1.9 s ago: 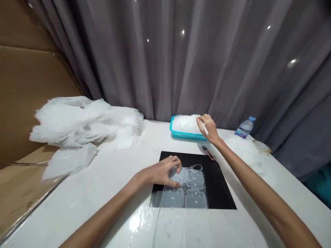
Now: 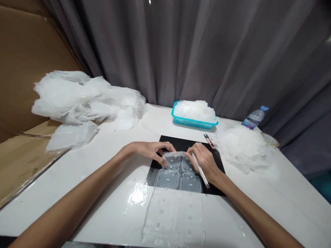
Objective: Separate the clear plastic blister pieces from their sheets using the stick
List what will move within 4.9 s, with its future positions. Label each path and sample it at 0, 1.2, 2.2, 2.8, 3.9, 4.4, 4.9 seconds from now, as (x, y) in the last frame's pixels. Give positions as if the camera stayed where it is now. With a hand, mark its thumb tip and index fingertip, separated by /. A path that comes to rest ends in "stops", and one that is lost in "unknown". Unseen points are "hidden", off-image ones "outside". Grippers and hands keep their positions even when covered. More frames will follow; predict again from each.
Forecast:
white stick: (201, 171) (212, 170) (193, 156) (193, 160) (193, 164) (197, 154) (208, 144)
clear plastic blister piece: hidden (175, 148) (175, 148) (175, 148) (176, 144) (178, 141) (179, 143)
left hand: (168, 166)/(178, 157) (175, 154)/(170, 146) (175, 161)/(180, 143) (175, 161)/(181, 143) (178, 154)/(171, 150) (177, 156)/(173, 148) (182, 150)/(178, 135)
right hand: (187, 153)/(187, 156) (192, 162)/(188, 165) (179, 155)/(178, 156) (181, 156)/(179, 157) (180, 153)/(178, 154) (185, 146)/(185, 147) (188, 141)/(188, 143)

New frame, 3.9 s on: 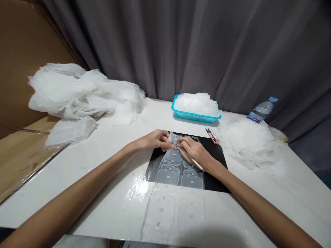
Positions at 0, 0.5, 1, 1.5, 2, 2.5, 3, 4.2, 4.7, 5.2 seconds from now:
white stick: (192, 159) (197, 149) (208, 139) (204, 149) (190, 155) (186, 159) (187, 153) (193, 149) (189, 150) (185, 149)
clear plastic blister piece: (174, 138) (177, 136) (178, 138) (175, 138) (171, 142) (171, 144) (171, 137) (178, 135) (177, 135) (157, 123)
left hand: (176, 149)/(169, 145) (175, 151)/(172, 143) (181, 145)/(177, 130) (182, 141)/(177, 139) (181, 143)/(179, 140) (179, 138)/(174, 139) (177, 129)/(171, 130) (182, 135)/(174, 135) (181, 138)/(172, 135) (171, 129)/(163, 126)
right hand: (179, 148)/(177, 149) (184, 141)/(184, 142) (187, 136)/(187, 138) (194, 133)/(187, 125) (181, 146)/(178, 144) (183, 146)/(183, 150) (186, 142)/(185, 143) (184, 140)/(184, 142) (183, 141)/(184, 145) (183, 143)/(183, 146)

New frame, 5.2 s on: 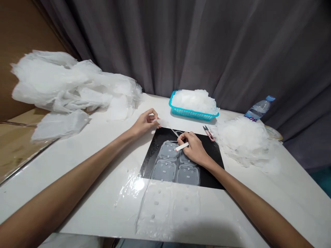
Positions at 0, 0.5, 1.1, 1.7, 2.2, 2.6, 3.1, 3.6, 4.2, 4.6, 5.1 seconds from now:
white stick: (182, 147) (193, 144) (189, 149) (189, 150) (189, 150) (199, 136) (196, 145) (193, 145) (211, 92) (202, 99) (220, 151)
clear plastic blister piece: (154, 120) (170, 132) (170, 136) (169, 139) (169, 138) (164, 145) (168, 143) (170, 144) (217, 84) (203, 96) hidden
left hand: (168, 126)/(160, 122) (173, 134)/(172, 134) (175, 136)/(170, 136) (176, 139)/(167, 135) (176, 143)/(173, 135) (173, 152)/(171, 143) (175, 150)/(174, 143) (177, 147)/(176, 142) (188, 166)/(191, 145) (185, 160)/(185, 140) (183, 153)/(186, 139)
right hand: (180, 141)/(180, 143) (187, 139)/(185, 133) (179, 141)/(177, 141) (177, 142)/(178, 144) (177, 143)/(180, 146) (190, 133)/(191, 137) (190, 131)/(187, 134) (177, 140)/(180, 145) (215, 83)/(213, 87) (201, 91)/(201, 94) (209, 140)/(200, 143)

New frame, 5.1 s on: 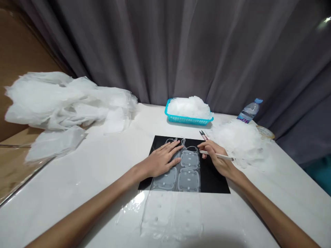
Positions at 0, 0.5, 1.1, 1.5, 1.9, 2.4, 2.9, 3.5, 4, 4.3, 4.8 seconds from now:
white stick: (217, 155) (213, 164) (210, 167) (211, 173) (212, 179) (210, 184) (219, 152) (209, 170) (208, 177) (206, 177) (217, 171)
clear plastic blister piece: (190, 159) (190, 159) (190, 159) (190, 159) (190, 159) (190, 159) (193, 147) (185, 150) (185, 155) (161, 135) (182, 152)
left hand: (182, 160)/(184, 146) (188, 170)/(189, 151) (191, 173)/(189, 149) (191, 174)/(190, 150) (190, 174)/(190, 150) (191, 173)/(190, 150) (191, 170)/(185, 135) (189, 149)/(186, 151) (190, 156)/(184, 158) (167, 127)/(161, 131) (186, 145)/(181, 145)
right hand: (206, 145)/(198, 149) (195, 165)/(194, 165) (194, 167)/(192, 168) (194, 169)/(192, 170) (196, 172)/(191, 173) (193, 171)/(185, 165) (202, 143)/(196, 143) (193, 156)/(190, 154) (192, 159)/(191, 163) (199, 156)/(199, 162) (202, 152)/(196, 148)

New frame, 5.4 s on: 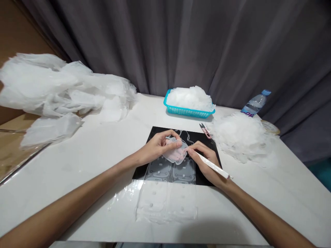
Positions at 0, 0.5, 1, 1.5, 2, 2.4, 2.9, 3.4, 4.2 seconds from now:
white stick: (213, 166) (216, 166) (220, 97) (187, 98) (188, 153) (182, 157) (180, 163) (182, 169) (180, 169)
clear plastic blister sheet: (171, 180) (171, 180) (168, 179) (167, 172) (168, 177) (168, 179) (169, 180) (168, 180) (166, 177)
clear plastic blister piece: (175, 151) (175, 152) (206, 86) (182, 94) hidden hidden hidden hidden hidden
left hand: (184, 143)/(179, 144) (183, 143)/(179, 145) (169, 155)/(170, 138) (167, 163)/(172, 144) (165, 164)/(173, 140) (165, 163)/(170, 141) (164, 163)/(169, 141) (164, 162)/(170, 141) (164, 161)/(165, 138)
right hand: (190, 150)/(187, 155) (190, 150)/(186, 155) (209, 84)/(207, 90) (182, 88)/(183, 92) (171, 154)/(172, 155) (167, 156)/(166, 156) (165, 157)/(163, 157) (167, 157)/(166, 158) (165, 157)/(162, 151)

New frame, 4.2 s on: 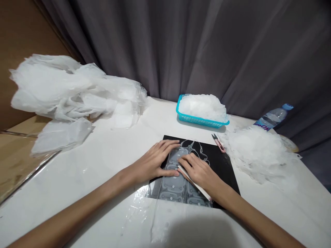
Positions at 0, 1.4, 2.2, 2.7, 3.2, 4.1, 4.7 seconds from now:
white stick: (195, 185) (206, 164) (204, 175) (207, 175) (211, 169) (208, 172) (209, 180)
clear plastic blister sheet: (184, 195) (183, 184) (182, 187) (183, 187) stops
clear plastic blister piece: (177, 157) (173, 151) (174, 152) (175, 153) (170, 169) (173, 164) (172, 164)
left hand: (180, 174)/(180, 149) (183, 149)/(177, 151) (181, 152)/(173, 146) (183, 156)/(174, 147) (178, 180)/(174, 167) (184, 164)/(180, 161) (184, 157)/(181, 163)
right hand: (179, 169)/(176, 162) (187, 153)/(181, 150) (183, 162)/(183, 159) (184, 164)/(186, 165) (192, 153)/(193, 160) (186, 160)/(184, 162) (187, 162)/(180, 160)

